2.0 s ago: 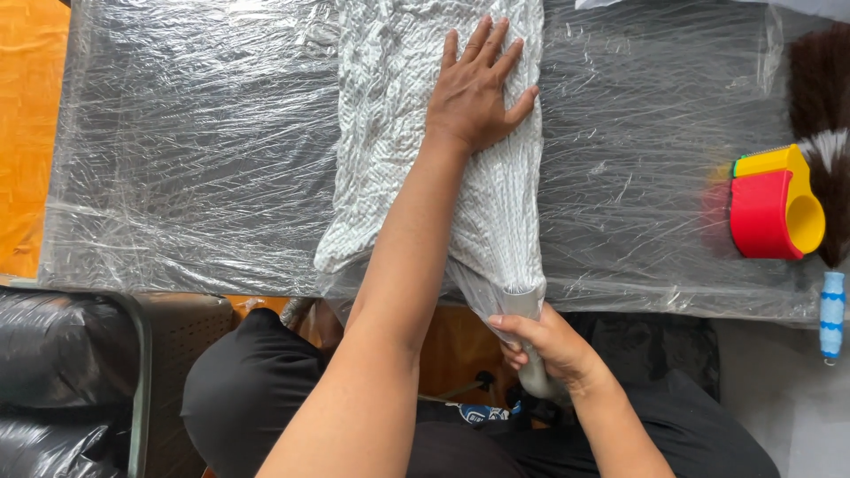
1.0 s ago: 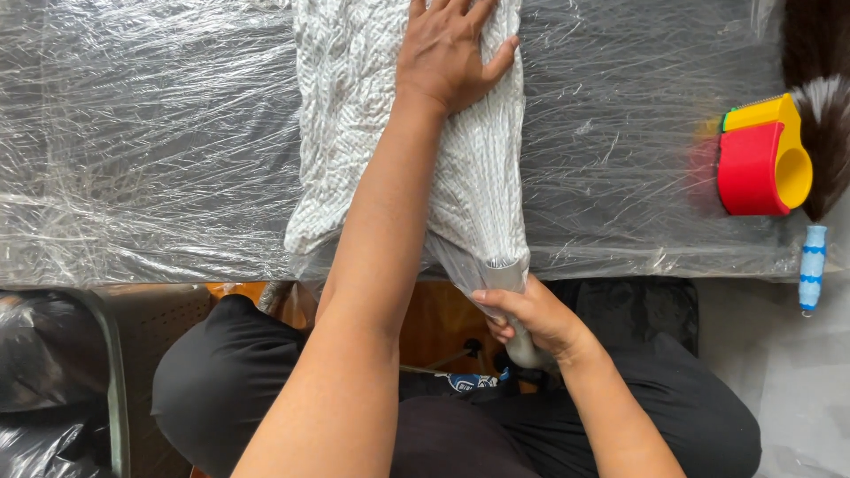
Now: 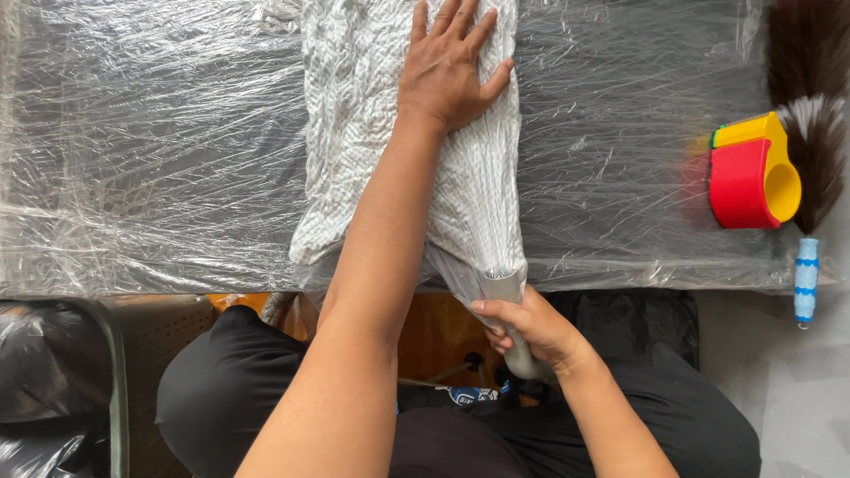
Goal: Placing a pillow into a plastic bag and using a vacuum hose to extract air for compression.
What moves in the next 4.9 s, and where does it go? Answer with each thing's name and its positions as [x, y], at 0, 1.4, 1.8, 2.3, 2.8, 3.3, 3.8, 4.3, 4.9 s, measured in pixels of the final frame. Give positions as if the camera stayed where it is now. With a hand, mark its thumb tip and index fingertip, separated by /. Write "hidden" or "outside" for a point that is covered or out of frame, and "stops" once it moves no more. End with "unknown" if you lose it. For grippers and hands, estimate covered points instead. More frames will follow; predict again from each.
left hand: [509, 59]/[491, 9] [394, 53]/outside [391, 48]/outside [384, 45]/outside [382, 44]/outside [382, 43]/outside [485, 76]/[397, 23] [495, 91]/[413, 28] [477, 52]/[405, 18]

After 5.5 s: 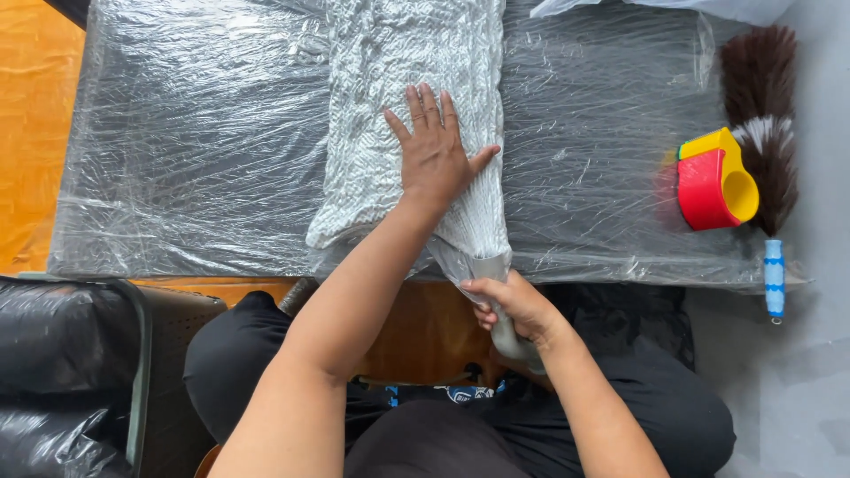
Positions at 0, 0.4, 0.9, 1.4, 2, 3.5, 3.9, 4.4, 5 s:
white pillow in clear plastic bag: [414, 113] [417, 120] [413, 132] [409, 129] [410, 123] [410, 125] [408, 122] [408, 138] [406, 141]
vacuum hose with gray nozzle: [501, 325] [497, 326] [497, 329] [489, 320] [491, 331] [485, 341] [484, 352] stops
left hand: [498, 145]/[443, 94] [469, 155]/[406, 100] [434, 187]/[402, 156] [509, 340]/[502, 330] [488, 317]/[497, 333] [488, 318]/[498, 343] [480, 322]/[495, 350] [484, 326]/[500, 355] [486, 339]/[499, 363]
right hand: [470, 285]/[479, 296] [467, 287]/[475, 298] [463, 286]/[474, 298] [452, 277]/[467, 292] [456, 270]/[466, 292] [449, 274]/[463, 292] [446, 263]/[460, 287] [448, 259]/[455, 273] [449, 249]/[456, 265]

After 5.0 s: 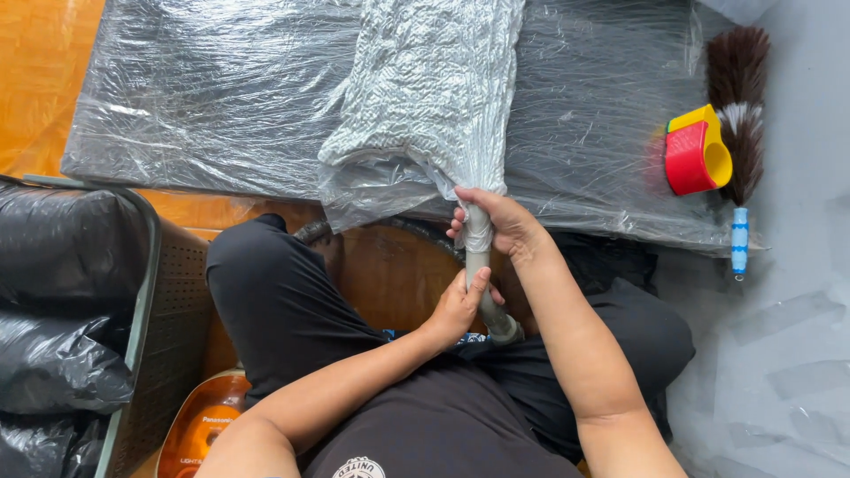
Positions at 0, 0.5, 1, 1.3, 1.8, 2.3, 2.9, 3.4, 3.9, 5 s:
white pillow in clear plastic bag: [432, 76] [437, 71] [434, 68] [438, 63] [439, 56] [434, 58] [439, 63] [437, 73] [425, 68] [417, 72]
vacuum hose with gray nozzle: [483, 295] [462, 307] [430, 286] [434, 278] [457, 245] [329, 222] [330, 218] [502, 264] stops
left hand: [488, 269]/[497, 296] [468, 287]/[475, 307] [411, 259]/[433, 279] [407, 247]/[429, 268] [416, 212]/[434, 226] [408, 200]/[430, 208] [401, 205]/[422, 208] [413, 214]/[415, 231] [353, 163]/[357, 174] [509, 174]/[497, 146]
right hand: [460, 185]/[465, 202] [480, 171]/[484, 191] [500, 197]/[509, 205] [508, 194]/[519, 197] [502, 195]/[512, 203] [499, 193]/[510, 208] [503, 191]/[512, 208] [503, 187]/[514, 200] [498, 188]/[509, 201] [465, 212]/[474, 212]

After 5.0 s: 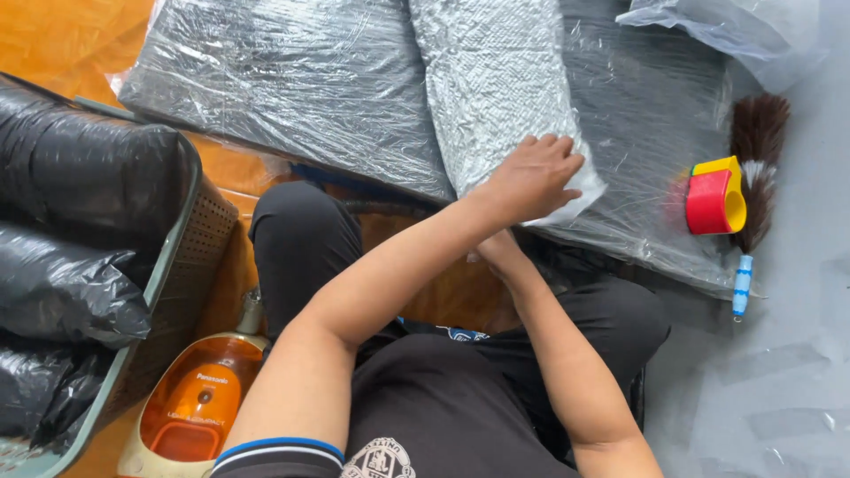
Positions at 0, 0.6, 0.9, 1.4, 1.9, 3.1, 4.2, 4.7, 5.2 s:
white pillow in clear plastic bag: [502, 90] [488, 117] [501, 179] [491, 183] [501, 103] [535, 100] [504, 104] stops
left hand: [574, 204]/[569, 175] [173, 357]/[169, 360] outside [187, 471]/outside [196, 301]/[179, 327] [497, 66]/[478, 65] [563, 144]/[545, 90] [527, 235]/[523, 232] [532, 219]/[529, 228]
right hand: [509, 230]/[516, 233] [481, 243]/[491, 249] [493, 237]/[509, 248] [487, 235]/[502, 245] [477, 242]/[486, 251] [481, 232]/[484, 234] [533, 224]/[537, 235] [526, 226]/[535, 231] [530, 237]/[537, 231]

